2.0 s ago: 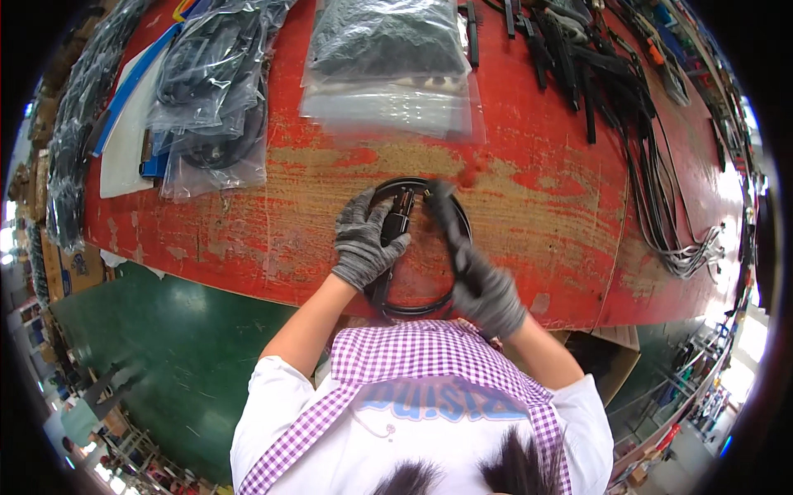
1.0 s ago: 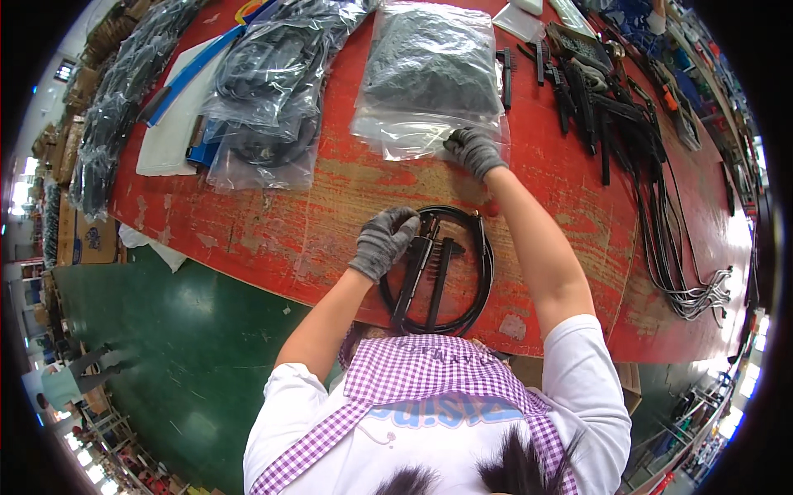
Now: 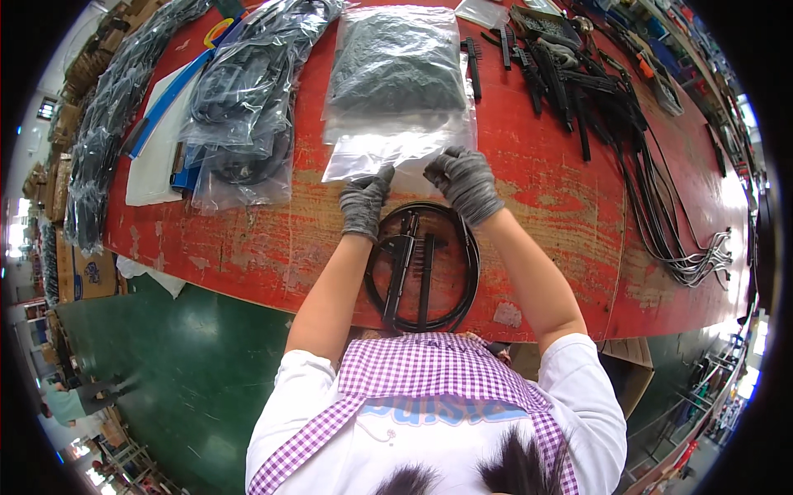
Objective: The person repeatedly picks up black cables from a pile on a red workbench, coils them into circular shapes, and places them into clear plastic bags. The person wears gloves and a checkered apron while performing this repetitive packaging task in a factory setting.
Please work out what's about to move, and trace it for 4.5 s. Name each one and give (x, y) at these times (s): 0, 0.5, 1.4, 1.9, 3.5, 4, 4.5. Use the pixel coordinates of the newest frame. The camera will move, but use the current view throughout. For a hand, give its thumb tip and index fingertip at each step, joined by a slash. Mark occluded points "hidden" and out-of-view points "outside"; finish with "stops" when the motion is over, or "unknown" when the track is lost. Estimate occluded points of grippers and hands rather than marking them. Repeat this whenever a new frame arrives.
clear plastic bag: (394, 148) (392, 158) (420, 154) (431, 242) hidden hidden hidden
left hand: (390, 168)/(387, 181) (377, 187)/(370, 194) (361, 173)/(371, 141) (367, 297)/(376, 270) unknown
right hand: (430, 173)/(434, 166) (424, 164)/(428, 161) (477, 171)/(473, 162) (462, 331)/(454, 307) unknown

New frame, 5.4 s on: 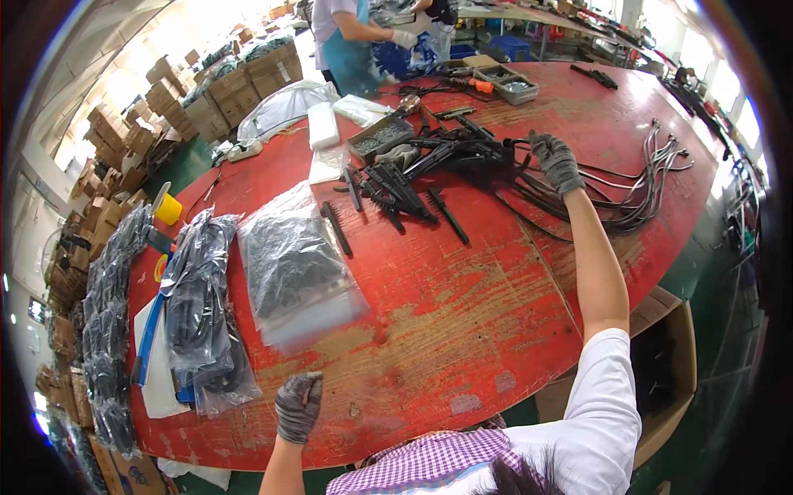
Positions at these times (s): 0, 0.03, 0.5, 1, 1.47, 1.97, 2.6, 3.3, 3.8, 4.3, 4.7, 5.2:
black cable with electrode holder: (545, 167) (551, 165) (421, 355) (355, 329) (320, 380) (236, 390) (340, 365) (365, 388) (367, 396) (361, 398) (366, 399) (358, 406)
black wire brush hammer: (336, 229) (336, 229) (336, 229) (336, 229) (336, 229) (336, 229) (336, 229) (336, 229) (336, 229) (345, 247) (372, 403) (356, 415)
left hand: (318, 382)/(319, 376) (318, 377)/(320, 371) (419, 375)/(432, 356) (266, 373)/(265, 378) (303, 389)/(291, 383) (186, 378)/(192, 392) (386, 395)/(371, 389) (352, 387)/(318, 366) (371, 402)/(344, 383) (375, 399)/(349, 380) (368, 401)/(345, 383) (353, 402)/(335, 388)
right hand: (531, 145)/(529, 149) (538, 138)/(534, 142) (415, 362)/(426, 346) (448, 317)/(451, 312) (336, 423)/(345, 405) (470, 313)/(482, 307) (380, 293)/(349, 312) (389, 355)/(379, 337) (384, 329)/(383, 306) (377, 240)/(375, 235) (411, 414)/(405, 401) (332, 316)/(334, 309)

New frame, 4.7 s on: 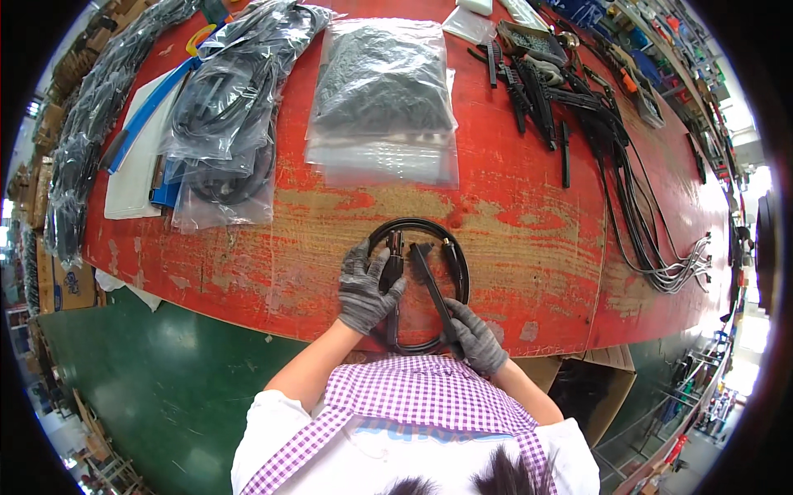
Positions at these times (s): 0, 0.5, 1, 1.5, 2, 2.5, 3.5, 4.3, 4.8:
black cable with electrode holder: (414, 285) (407, 292) (406, 291) (406, 291) (406, 291) (406, 291) (339, 17) (353, 19) (353, 19)
black wire brush hammer: (436, 297) (415, 306) (415, 306) (415, 306) (415, 306) (415, 306) hidden hidden hidden
clear plastic bag: hidden (383, 156) (380, 153) (384, 161) (399, 176) (411, 268) (340, 20) (350, 19) (350, 19)
black cable with electrode holder: hidden hidden hidden hidden hidden hidden hidden (611, 200) (624, 268)
left hand: (399, 284)/(386, 252) (386, 279)/(372, 253) (388, 163)/(392, 173) (365, 162)/(355, 153) (350, 197)/(357, 175) (346, 319)/(351, 298) (254, 43)/(257, 42) (382, 273)/(388, 268) (595, 290)/(613, 244)
right hand: (450, 323)/(442, 304) (399, 168)/(402, 161) (412, 144)/(422, 144) (407, 142)/(415, 138) (460, 195)/(459, 185) (440, 347)/(430, 327) (440, 53)/(431, 46) (602, 195)/(604, 196) (639, 276)/(643, 259)

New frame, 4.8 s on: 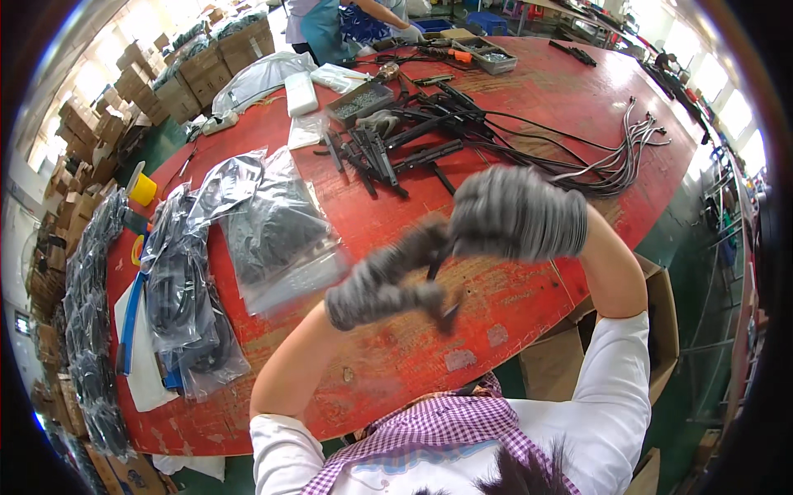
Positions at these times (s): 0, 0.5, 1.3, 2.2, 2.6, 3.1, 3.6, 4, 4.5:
black cable with electrode holder: (452, 254) (352, 302) (293, 364) (338, 327) (350, 344) (361, 347) (369, 360) stops
black wire brush hammer: (444, 179) (444, 179) (444, 179) (444, 179) (444, 179) (444, 179) (447, 176) (401, 285) (363, 362)
left hand: (436, 292)/(442, 240) (252, 322)/(251, 312) (194, 357)/(211, 369) (323, 337)/(321, 319) (395, 372)/(379, 356) (368, 343)/(337, 321) (349, 365)/(319, 347) (349, 364)/(317, 348) (333, 313)/(329, 314)
right hand: (467, 249)/(457, 234) (383, 301)/(383, 296) (381, 267)/(380, 259) (370, 241)/(326, 271) (382, 307)/(374, 282) (376, 315)/(359, 299) (448, 194)/(461, 170) (438, 289)/(427, 267) (358, 344)/(356, 331)

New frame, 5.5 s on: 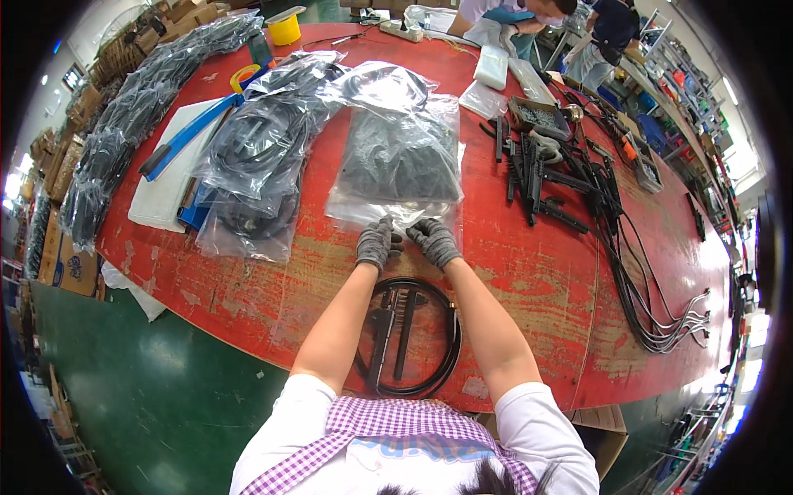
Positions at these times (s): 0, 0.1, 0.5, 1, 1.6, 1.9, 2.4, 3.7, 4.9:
black cable with electrode holder: (406, 337) (406, 337) (406, 337) (406, 337) (406, 337) (406, 337) (406, 337) (412, 342) (394, 90)
clear plastic bag: (396, 208) (397, 210) (396, 212) (400, 212) (397, 197) (408, 192) (416, 203) (409, 338) (394, 90)
left hand: (387, 213)/(394, 226) (390, 218)/(396, 228) (386, 223)/(385, 228) (386, 224)/(386, 232) (409, 232)/(404, 214) (393, 202)/(387, 186) (364, 177)/(353, 168) (294, 340)/(308, 328) (398, 333)/(397, 330)
right hand: (409, 232)/(411, 229) (408, 237)/(413, 232) (407, 241)/(407, 233) (412, 236)/(420, 234) (413, 210)/(420, 210) (419, 204)/(425, 203) (469, 204)/(470, 200) (541, 357)/(530, 340) (575, 241)/(583, 222)

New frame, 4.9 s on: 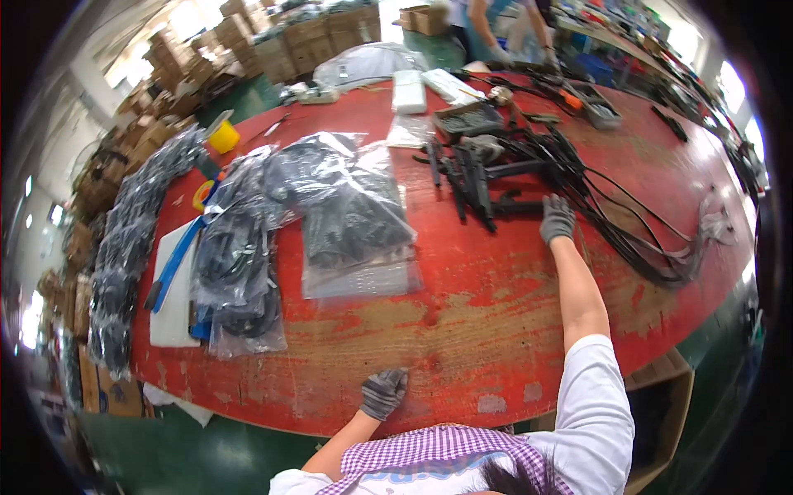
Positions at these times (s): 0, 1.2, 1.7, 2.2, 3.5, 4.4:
black cable with electrode holder: (558, 208) (468, 319) (398, 386) (287, 324) (386, 367) (397, 374)
left hand: (404, 377)/(402, 375) (411, 334)/(420, 336) (347, 349)/(345, 354) (187, 327)/(197, 340) (396, 420)/(387, 410) (407, 368)/(389, 340)
right hand: (549, 220)/(550, 198) (483, 328)/(484, 307) (426, 400)/(434, 391) (527, 307)/(540, 305) (423, 344)/(427, 325) (420, 344)/(416, 327)

